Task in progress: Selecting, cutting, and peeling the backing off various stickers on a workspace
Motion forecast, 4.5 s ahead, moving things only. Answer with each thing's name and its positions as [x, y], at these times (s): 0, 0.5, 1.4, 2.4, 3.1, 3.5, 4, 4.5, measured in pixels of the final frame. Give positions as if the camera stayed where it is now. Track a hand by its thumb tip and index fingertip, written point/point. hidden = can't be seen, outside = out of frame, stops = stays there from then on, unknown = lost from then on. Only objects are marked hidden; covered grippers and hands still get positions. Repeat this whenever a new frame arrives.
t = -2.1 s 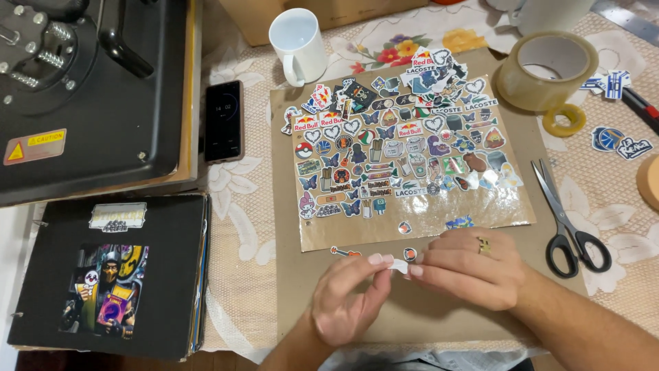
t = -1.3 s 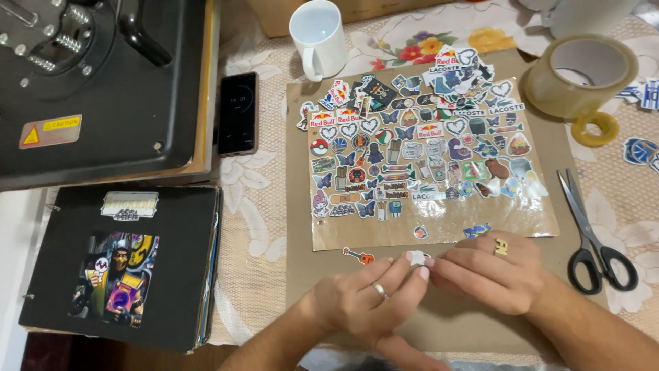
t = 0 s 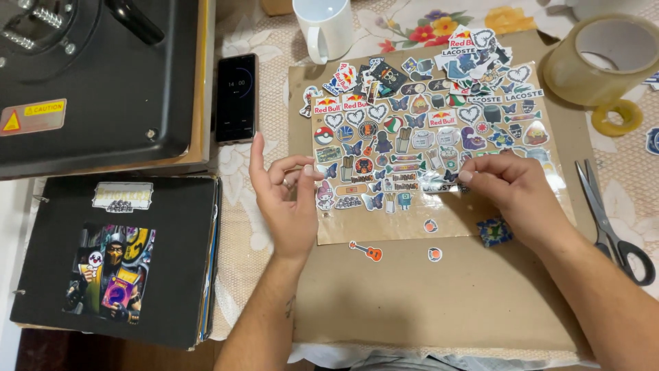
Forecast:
black-handled scissors: [604, 229] [604, 229] [604, 229] [599, 230] [565, 295] [562, 290] [560, 278] [477, 314]
blue butterfly sticker: [452, 177] [418, 198] [421, 194] [420, 200] stops
left hand: [306, 168]/[256, 139] [365, 196]/[341, 147] [419, 246]/[420, 185] [301, 164]/[312, 154] [456, 308]/[461, 294] [475, 318]/[475, 299] [455, 291]/[453, 286] [444, 273]/[449, 268]
right hand: [465, 176]/[463, 179] [430, 200]/[427, 202] [426, 197]/[434, 198] [608, 266]/[619, 228] [482, 321]/[510, 313] [485, 307]/[519, 315] [482, 297]/[509, 298] [445, 362]/[461, 323]

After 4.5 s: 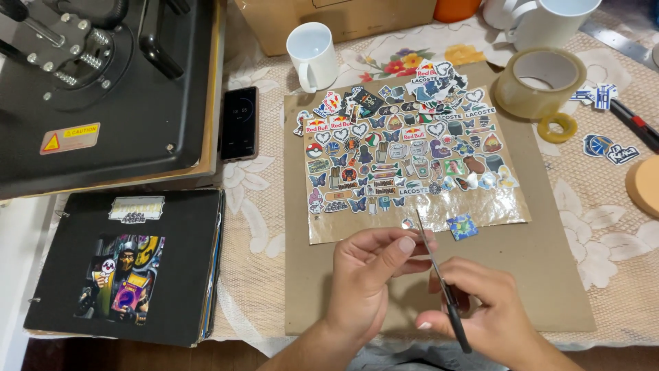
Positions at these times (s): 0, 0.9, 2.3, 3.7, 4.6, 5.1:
black-handled scissors: [443, 283] [442, 241] [431, 243] stops
small round orange sticker: [408, 224] hidden [408, 229] [421, 255] [403, 247] [419, 216]
left hand: [409, 243]/[413, 239] [396, 220]/[386, 202] [323, 228]/[301, 205] [406, 263]/[389, 256] [402, 307]/[411, 297] [409, 218]/[373, 177]
right hand: [418, 326]/[432, 295] [430, 249]/[452, 244] [415, 233]/[412, 232] [442, 258]/[423, 257] [418, 264]/[410, 256] [426, 217]/[428, 218]

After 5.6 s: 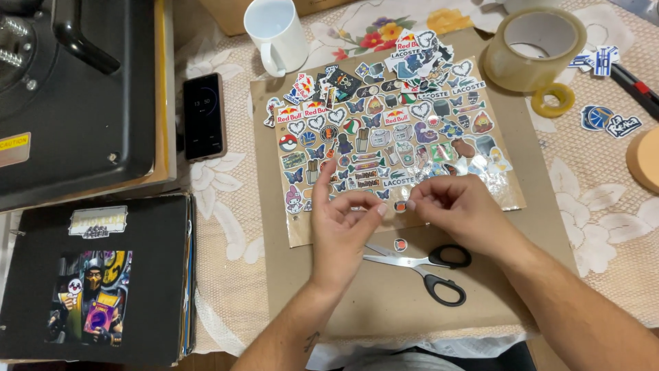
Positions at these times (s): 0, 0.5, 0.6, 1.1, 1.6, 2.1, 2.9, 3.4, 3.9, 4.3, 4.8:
black-handled scissors: [419, 265] [419, 265] [419, 265] [419, 265] [419, 265] [409, 273] [411, 302] [417, 297] [418, 294] stops
small round orange sticker: [401, 206] [395, 193] [395, 193] [396, 193] [395, 196] stops
left hand: [385, 212]/[334, 164] [378, 220]/[360, 165] [378, 219]/[365, 165] [375, 221]/[387, 175] [376, 219]/[394, 172] [343, 200]/[345, 193] [367, 242]/[378, 235] [373, 241]/[382, 231] [375, 239]/[383, 234] stops
right hand: [414, 209]/[412, 210] [409, 191]/[410, 195] [408, 190]/[409, 195] [404, 196]/[409, 199] [421, 187]/[426, 185] [447, 284]/[420, 258] [407, 326]/[418, 282] [411, 322]/[419, 281] [411, 310]/[417, 284] [410, 302]/[415, 283] [411, 303]/[416, 290]

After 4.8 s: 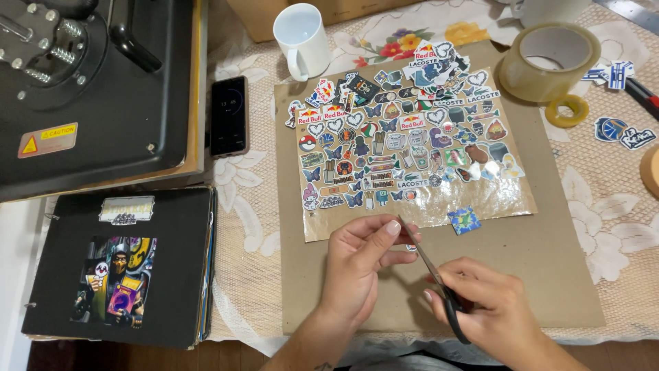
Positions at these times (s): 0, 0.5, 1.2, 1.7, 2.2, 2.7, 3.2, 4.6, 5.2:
black-handled scissors: [437, 276] [441, 262] [490, 238] [545, 221] stops
small round orange and black sticker: [411, 247] [411, 247] [411, 247] [411, 247] [409, 247] [408, 263] [417, 262] [416, 239] [413, 233]
left hand: [395, 227]/[401, 223] [386, 227]/[382, 205] [366, 223]/[337, 191] [340, 243]/[321, 214] [342, 249]/[325, 221] [393, 267]/[367, 262] [405, 268]/[371, 257] [411, 253]/[353, 209] [405, 234]/[358, 190]
right hand: [425, 295]/[430, 283] [457, 279]/[447, 261] [502, 274]/[502, 245] [431, 258]/[423, 244] [417, 249]/[414, 243] [442, 264]/[417, 262] [446, 263]/[420, 264] [422, 248]/[425, 247] [420, 236]/[422, 240]

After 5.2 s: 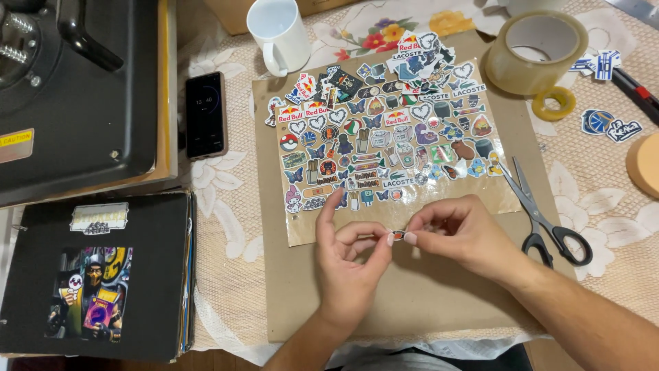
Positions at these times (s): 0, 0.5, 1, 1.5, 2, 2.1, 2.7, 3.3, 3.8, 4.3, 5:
small round orange and black sticker: [398, 236] [413, 198] [410, 193] stops
orange guitar sticker: [339, 252] [339, 252] [339, 252] [339, 252] [339, 252] [339, 252] [333, 261] [364, 276] [372, 276] [371, 290] [349, 282]
left hand: [390, 237]/[341, 192] [407, 236]/[385, 184] [411, 238]/[392, 188] [429, 248]/[397, 187] [352, 226]/[339, 190] [304, 225]/[304, 209] [296, 260]/[291, 241] [364, 277]/[370, 274] [368, 275]/[374, 276] [359, 289]/[364, 288] [347, 285]/[341, 283]
right hand: [406, 237]/[408, 241] [420, 192]/[431, 200] [418, 191]/[424, 195] [406, 196]/[419, 198] [410, 198]/[419, 190] [391, 224]/[393, 216] [348, 253]/[348, 251] [399, 274]/[386, 272] [395, 277]/[388, 276] [378, 293]/[375, 286] [368, 283]/[371, 278]

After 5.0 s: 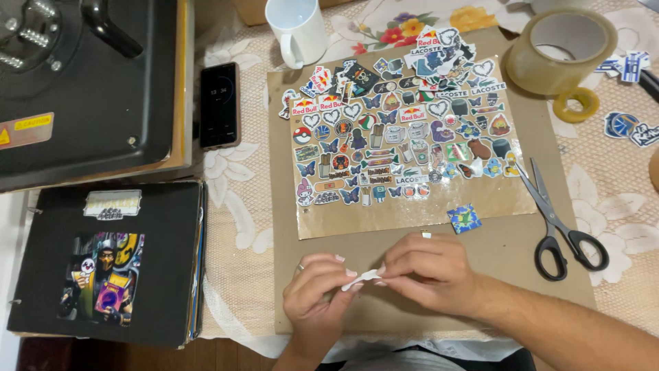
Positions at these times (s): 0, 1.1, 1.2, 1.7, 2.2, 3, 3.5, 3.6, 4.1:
orange guitar sticker: [364, 278] [376, 233] [375, 232] [402, 202] [448, 180] [451, 189] [392, 236] [389, 238] [363, 267]
left hand: [359, 281]/[353, 278] [359, 237]/[359, 235] [358, 237]/[358, 236] [346, 225]/[351, 222] [346, 230]/[350, 228] [352, 232]/[356, 232] [394, 247]/[392, 239] [390, 246]/[388, 240] [358, 270]/[357, 270]
right hand: [380, 280]/[383, 275] [381, 238]/[388, 239] [383, 235]/[390, 235] [411, 203]/[409, 206] [458, 179]/[468, 192] [462, 185]/[473, 194] [401, 239]/[403, 240] [398, 243]/[401, 244] [380, 275]/[380, 267]

